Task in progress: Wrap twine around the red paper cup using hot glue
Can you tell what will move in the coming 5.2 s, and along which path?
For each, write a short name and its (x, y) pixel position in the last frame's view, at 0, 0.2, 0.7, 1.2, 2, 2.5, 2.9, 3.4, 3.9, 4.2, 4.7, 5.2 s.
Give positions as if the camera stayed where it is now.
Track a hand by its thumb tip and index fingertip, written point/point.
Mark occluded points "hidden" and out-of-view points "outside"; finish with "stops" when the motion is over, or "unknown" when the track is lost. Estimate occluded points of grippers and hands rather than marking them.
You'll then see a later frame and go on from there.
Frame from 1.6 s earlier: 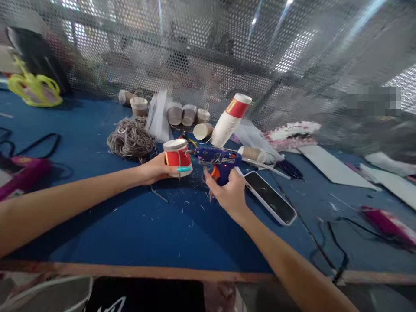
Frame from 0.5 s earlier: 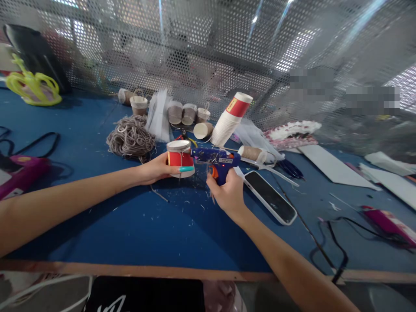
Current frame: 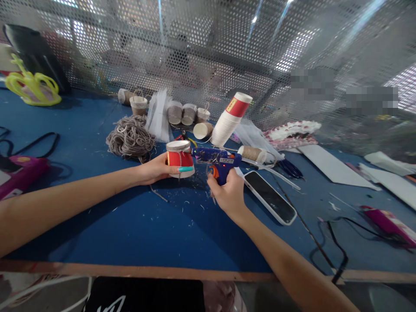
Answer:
red paper cup with twine: (180, 159) (180, 158) (180, 158) (179, 158) (179, 159) (183, 165) (184, 166) (180, 161) (179, 170) (180, 170) (180, 170) (178, 165)
blue hot glue gun: (220, 161) (221, 161) (223, 160) (225, 160) (225, 159) (222, 160) (219, 168) stops
left hand: (183, 171)/(188, 158) (183, 170)/(187, 157) (183, 170)/(189, 157) (183, 170)/(189, 159) (183, 171)/(188, 161) (177, 175)/(191, 166) (176, 174)/(191, 166) (179, 166)/(186, 158) (184, 170)/(187, 160) (181, 166)/(187, 163) (179, 164)/(189, 166) (174, 154)/(186, 161)
right hand: (210, 173)/(216, 174) (211, 173)/(217, 175) (213, 173)/(219, 175) (215, 172)/(221, 174) (216, 172)/(224, 175) (210, 166)/(218, 171) (212, 169)/(224, 169) (206, 177)/(219, 167) (198, 188)/(204, 184) (201, 188)/(205, 187) (205, 194)/(212, 193) (208, 195)/(212, 197)

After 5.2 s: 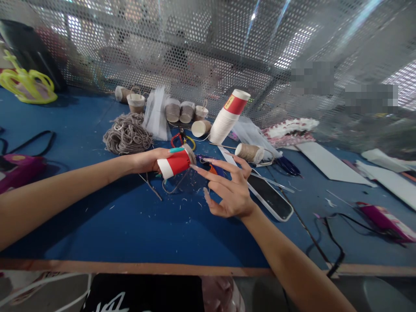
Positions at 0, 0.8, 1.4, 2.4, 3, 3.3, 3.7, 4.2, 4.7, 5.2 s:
red paper cup with twine: (176, 163) (175, 165) (175, 161) (173, 158) (171, 154) (170, 153) (185, 169) (185, 167) (171, 150) (175, 151)
left hand: (172, 152)/(184, 159) (174, 152)/(185, 161) (174, 147)/(182, 155) (175, 144)/(181, 155) (169, 136)/(175, 155) (169, 137)/(178, 157) (180, 164)/(191, 164) (186, 181)/(193, 161) (174, 162)/(178, 145) (170, 164)/(179, 147)
right hand: (206, 192)/(209, 194) (202, 192)/(204, 189) (204, 196)/(207, 196) (201, 188)/(201, 185) (204, 190)/(205, 190) (202, 182)/(209, 174) (187, 188)/(201, 155) (188, 187)/(210, 153) (212, 161)/(227, 158) (204, 169)/(217, 177)

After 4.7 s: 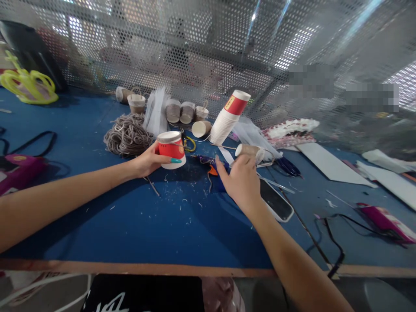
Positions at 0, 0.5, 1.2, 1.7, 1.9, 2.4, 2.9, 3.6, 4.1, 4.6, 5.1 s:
red paper cup with twine: (171, 150) (175, 151) (180, 154) stops
blue hot glue gun: (215, 168) (214, 167) (223, 151) (220, 155) (220, 155) (222, 156) (223, 155) (226, 154) (227, 155) (227, 154) (220, 156)
left hand: (174, 163)/(177, 145) (170, 164)/(179, 147) (174, 167)/(184, 152) (180, 169)/(188, 154) (181, 169)/(189, 153) (181, 168)/(189, 153) (180, 168)/(188, 154) (178, 170)/(186, 156) (176, 173)/(184, 159) (176, 174)/(183, 161) (176, 170)/(184, 155)
right hand: (212, 161)/(227, 158) (203, 170)/(216, 178) (212, 160)/(224, 164) (209, 167)/(217, 166) (210, 166)/(218, 166) (212, 166)/(218, 165) (213, 166)/(220, 166) (216, 167)/(221, 168) (217, 167)/(224, 169) (219, 167)/(227, 170) (208, 160)/(221, 165)

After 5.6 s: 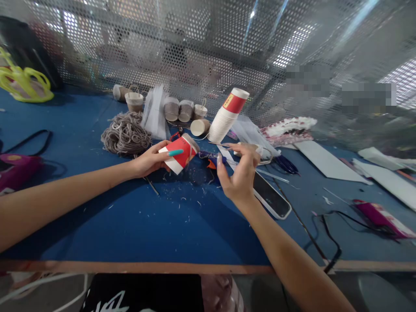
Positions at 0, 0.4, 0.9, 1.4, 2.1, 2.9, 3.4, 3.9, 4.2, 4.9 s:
red paper cup with twine: (179, 154) (180, 162) (177, 157) (177, 156) (173, 149) (172, 147) stops
left hand: (174, 154)/(176, 148) (178, 152)/(181, 153) (172, 143)/(179, 148) (173, 143)/(179, 149) (167, 136)/(172, 147) stops
right hand: (217, 161)/(228, 151) (201, 180)/(204, 167) (205, 184)/(202, 171) (202, 183)/(200, 168) (205, 186)/(199, 183) (195, 182)/(194, 176) (201, 179)/(199, 179) (196, 178)/(196, 174) stops

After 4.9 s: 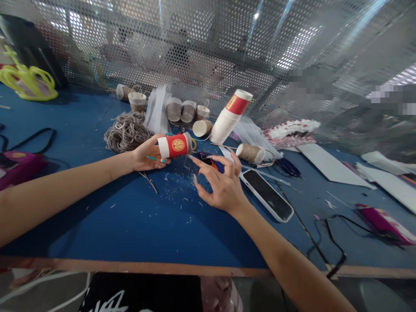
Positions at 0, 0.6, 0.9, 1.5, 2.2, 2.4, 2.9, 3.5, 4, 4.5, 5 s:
red paper cup with twine: (175, 146) (173, 146) (172, 146) (192, 163) (188, 164) (187, 162) (180, 158) (176, 153) (181, 156) stops
blue hot glue gun: (216, 162) (216, 162) (216, 162) (216, 162) (216, 162) (216, 162) (216, 162) (216, 162) (219, 163) (229, 151) (225, 154)
left hand: (168, 135)/(173, 149) (168, 135)/(174, 148) (168, 135)/(173, 149) (181, 150)/(190, 162) (191, 181)/(187, 156) (188, 176)/(190, 154) (183, 173)/(187, 155) (173, 160)/(183, 149) (168, 161)/(189, 153) (177, 163)/(188, 152) (180, 162)/(188, 151)
right hand: (198, 179)/(196, 174) (196, 181)/(195, 174) (198, 178)/(198, 173) (191, 184)/(210, 150) (195, 181)/(207, 152) (198, 178)/(213, 151) (195, 181)/(205, 154) (216, 160)/(227, 161) (207, 165)/(218, 168) (215, 161)/(233, 160) (211, 165)/(232, 165)

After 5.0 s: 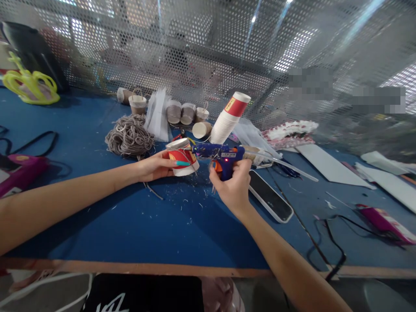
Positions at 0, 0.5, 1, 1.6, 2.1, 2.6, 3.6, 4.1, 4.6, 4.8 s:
red paper cup with twine: (183, 157) (182, 157) (182, 158) (182, 157) (181, 157) (180, 158) (176, 153) (177, 159) (175, 163) (174, 162)
blue hot glue gun: (223, 156) (222, 156) (224, 157) (227, 156) (229, 155) (229, 155) (216, 165) stops
left hand: (180, 164)/(188, 153) (181, 163)/(189, 155) (180, 165)/(188, 154) (177, 165)/(188, 154) (177, 167)/(187, 155) (175, 170)/(186, 157) (174, 162)/(181, 149) (178, 157)/(176, 152) (178, 153)/(178, 151) (178, 151)/(177, 152)
right hand: (210, 167)/(231, 166) (211, 167)/(231, 168) (213, 167)/(233, 168) (215, 167)/(235, 167) (217, 166)/(237, 167) (219, 166)/(238, 167) (211, 162)/(228, 166) (200, 180)/(208, 172) (195, 185)/(198, 175) (196, 184)/(201, 180)

